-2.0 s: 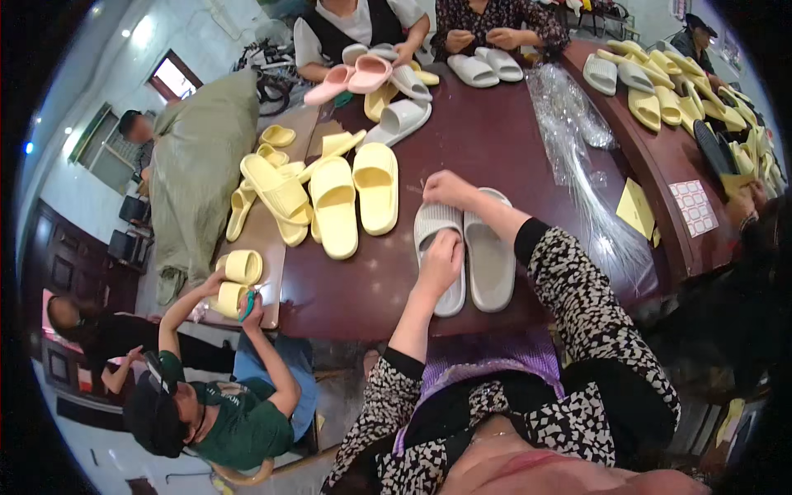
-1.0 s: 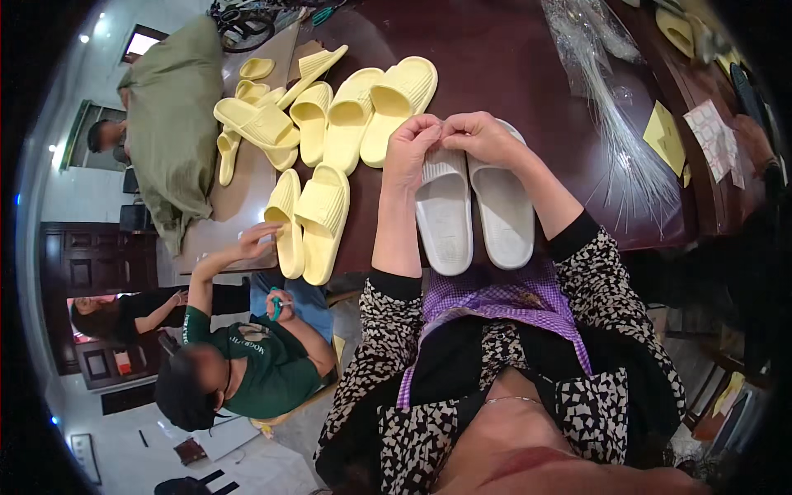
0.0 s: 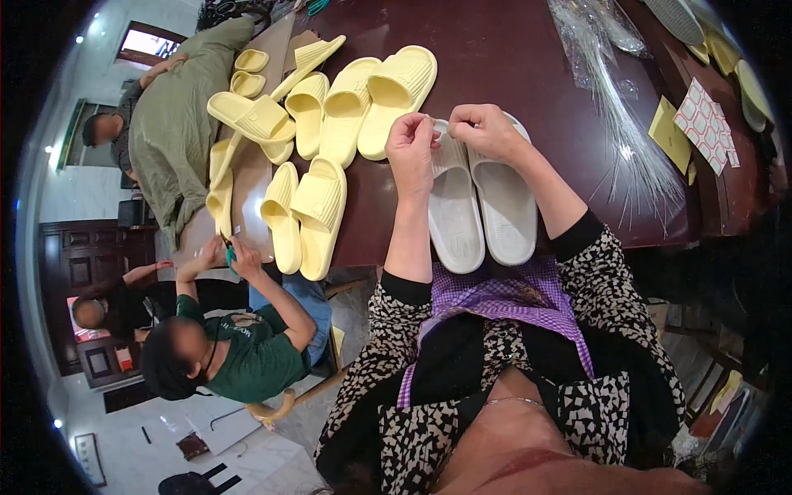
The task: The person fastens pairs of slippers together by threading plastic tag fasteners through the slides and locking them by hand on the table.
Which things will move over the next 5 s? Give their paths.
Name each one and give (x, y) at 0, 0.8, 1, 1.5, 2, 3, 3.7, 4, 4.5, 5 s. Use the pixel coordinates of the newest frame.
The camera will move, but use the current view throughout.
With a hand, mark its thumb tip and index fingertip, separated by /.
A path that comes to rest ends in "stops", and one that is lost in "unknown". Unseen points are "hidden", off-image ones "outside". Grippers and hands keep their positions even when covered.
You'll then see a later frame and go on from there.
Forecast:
pair of gray slippers: (480, 196) (480, 196) (480, 196) (480, 196) (480, 196) (480, 196) (480, 196) (480, 196) (480, 196) (483, 178)
pair of yellow slippers: (304, 217) (304, 217) (304, 217) (304, 217) (304, 217) (304, 217) (304, 217) (304, 217) (304, 217) (319, 203)
left hand: (427, 119)/(426, 117) (427, 121)/(425, 119) (426, 123)/(424, 122) (429, 125)/(426, 124) (428, 122)/(431, 121) (431, 123)/(430, 121) (430, 128)/(433, 126) (440, 129)/(444, 125) (334, 198)/(316, 190) (311, 210)/(296, 209)
right hand: (456, 129)/(457, 134) (455, 128)/(456, 132) (456, 128)/(456, 132) (454, 127)/(456, 131) (456, 124)/(457, 127) (452, 128)/(451, 127) (452, 128)/(451, 130) (453, 126)/(453, 131) (505, 179)/(503, 164) (482, 165)/(499, 162)

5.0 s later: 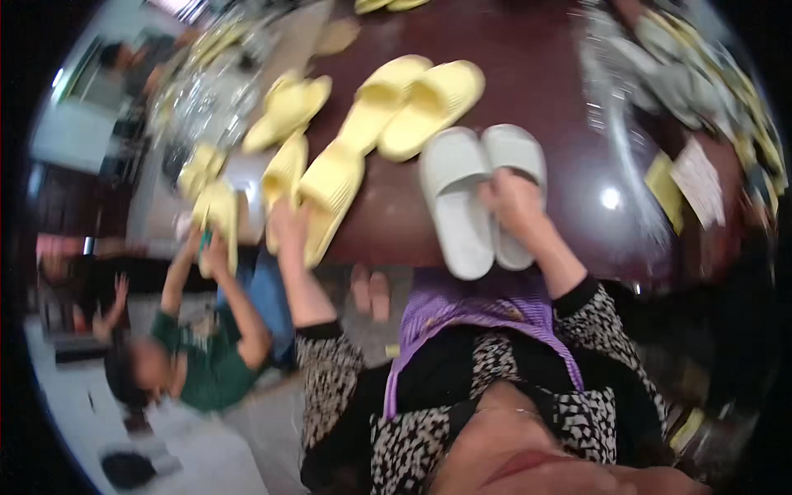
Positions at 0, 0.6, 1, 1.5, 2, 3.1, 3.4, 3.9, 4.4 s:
pair of gray slippers: (484, 198) (701, 132) (732, 169) (732, 169) (732, 169) (732, 169) (732, 169) hidden hidden
pair of yellow slippers: (311, 198) (326, 203) (385, 209) (473, 188) stops
clear plastic tag fastener: hidden hidden hidden hidden (582, 196) (562, 181) (558, 167) (386, 180) (369, 187)
left hand: (303, 203)/(287, 199) (308, 202)/(305, 200) (379, 201)/(375, 193) (474, 178)/(464, 169) (472, 203)/(468, 184) (554, 210)/(559, 204) (533, 180)/(540, 177) (384, 182)/(387, 177) (365, 190)/(371, 181)
right hand: (484, 186)/(499, 186) (712, 121)/(715, 118) (651, 136)/(650, 127) (601, 172)/(605, 168) (596, 154)/(603, 146) (598, 196)/(604, 172) (585, 138)/(591, 119) (595, 137)/(596, 122) (594, 138)/(598, 117)

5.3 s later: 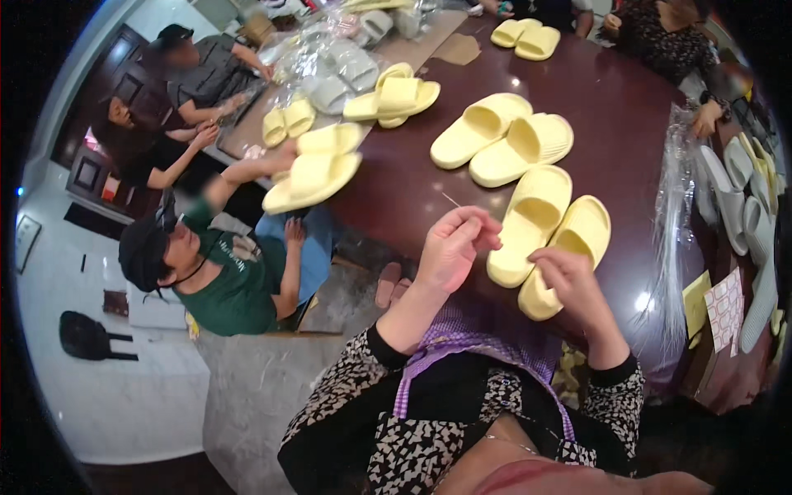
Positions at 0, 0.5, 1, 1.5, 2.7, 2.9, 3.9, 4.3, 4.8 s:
clear plastic tag fastener: (483, 225) (491, 235) (499, 244) (515, 272) (526, 338) (527, 338) (611, 206) (567, 167) (547, 171)
left hand: (478, 220)/(487, 209) (432, 225)/(437, 214) (504, 256)/(511, 250) (507, 288)/(508, 288) (512, 331)/(515, 325) (511, 325)/(516, 319) (546, 245)/(543, 241) (554, 235)/(553, 230) (551, 234)/(551, 230)
right hand: (544, 265)/(536, 254) (623, 195)/(612, 186) (517, 203)/(501, 199) (542, 237)/(528, 234) (550, 323)/(544, 335) (555, 320)/(547, 331) (611, 213)/(613, 212) (576, 175)/(575, 176) (555, 172)/(553, 175)

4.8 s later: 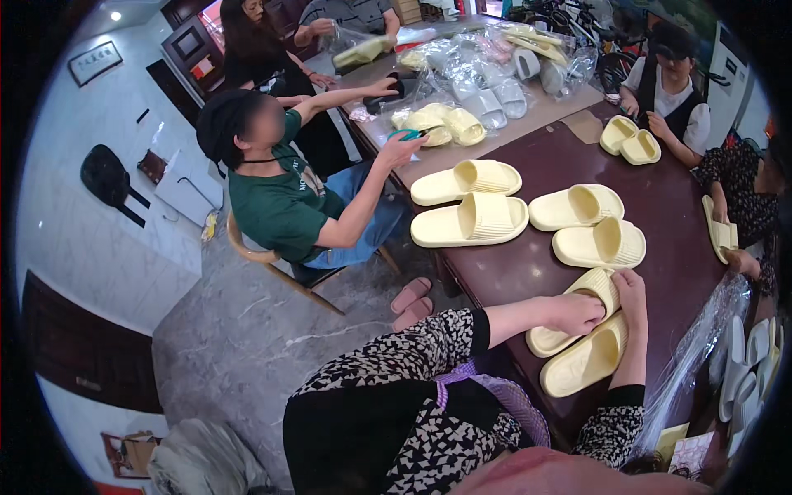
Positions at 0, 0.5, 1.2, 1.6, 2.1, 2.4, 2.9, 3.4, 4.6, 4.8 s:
pair of yellow slippers: (579, 332) (578, 333) (569, 349) stops
clear plastic tag fastener: (611, 272) (604, 273) (620, 289) (629, 292) (624, 289) (624, 289) (619, 289) (614, 289) stops
left hand: (590, 326)/(591, 324) (589, 326)/(591, 325) (600, 313)/(606, 307) (615, 298)/(617, 294) (613, 292)/(614, 293) (622, 287)/(622, 289) (616, 285)/(617, 286) (609, 283)/(610, 284) stops
right hand: (615, 276)/(612, 279) (609, 273)/(605, 275) (629, 284)/(626, 277) (630, 299)/(629, 291) (631, 296)/(634, 288) (625, 297)/(628, 293) (622, 298)/(622, 295) (616, 299)/(616, 298) stops

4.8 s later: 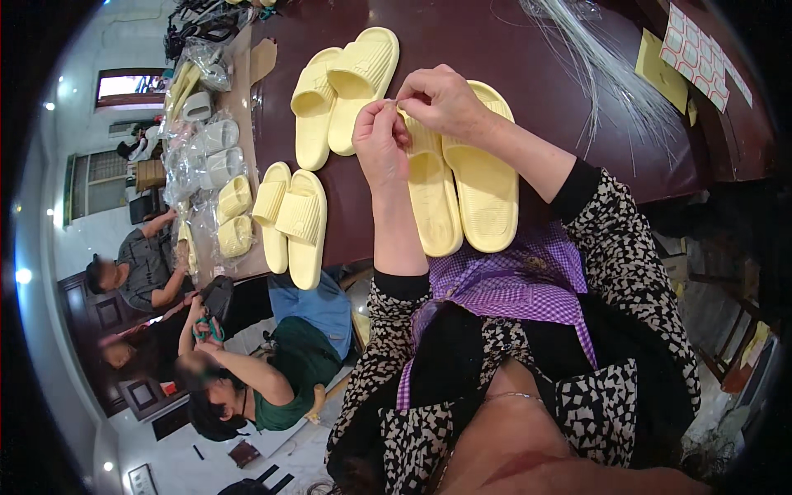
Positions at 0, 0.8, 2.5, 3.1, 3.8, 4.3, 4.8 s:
pair of yellow slippers: (343, 98) (343, 98) (343, 98) (340, 97) (457, 101) (486, 119) (498, 109)
clear plastic tag fastener: (395, 101) (412, 90) hidden hidden hidden hidden hidden
left hand: (388, 104)/(391, 104) (411, 99)/(414, 98) (357, 212)/(356, 206) (332, 121)/(317, 117) (457, 100)/(447, 99) (418, 170)/(403, 148) (292, 227)/(278, 220)
right hand: (408, 101)/(411, 100) (421, 89)/(418, 91) unknown

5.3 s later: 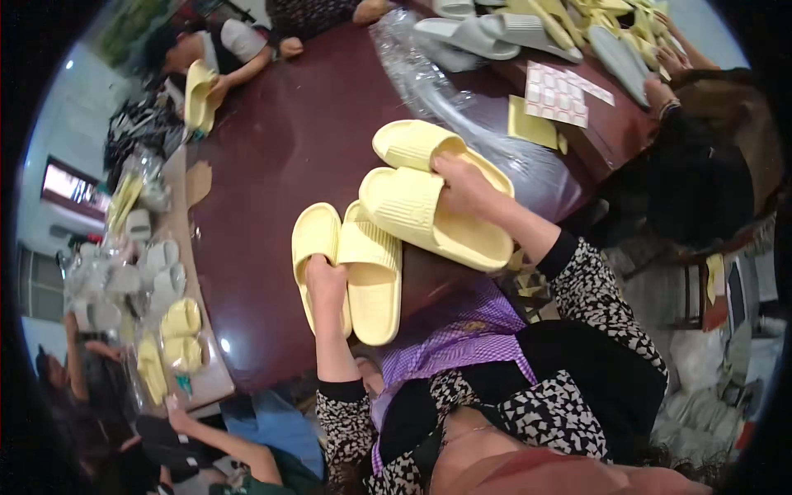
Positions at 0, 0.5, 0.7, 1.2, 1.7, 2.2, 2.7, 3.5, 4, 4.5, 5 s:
pair of yellow slippers: (439, 193) (496, 131) (521, 105) (580, 44) stops
pair of yellow slippers: (348, 270) (361, 219) (358, 223) (365, 225) stops
clear plastic tag fastener: hidden hidden hidden (412, 121) (433, 183) (360, 194) (384, 250) (389, 280) (395, 282) (390, 209) (386, 155)
left hand: (341, 257)/(329, 259) (354, 204)/(344, 215) (359, 208)/(342, 213) (362, 242)/(348, 228) (430, 192)/(429, 185) (336, 238)/(335, 236) (369, 262)/(367, 261) (376, 295)/(373, 293) (382, 297)/(380, 293) (369, 231)/(368, 233) (362, 218)/(359, 217)
right hand: (438, 181)/(435, 170) outside (519, 98)/(512, 89) (436, 133)/(433, 131) (443, 179)/(439, 177) (473, 143)/(469, 137) (404, 241)/(392, 235) (410, 262)/(400, 260) (416, 262)/(410, 259) (399, 207)/(393, 203) (392, 152)/(399, 150)

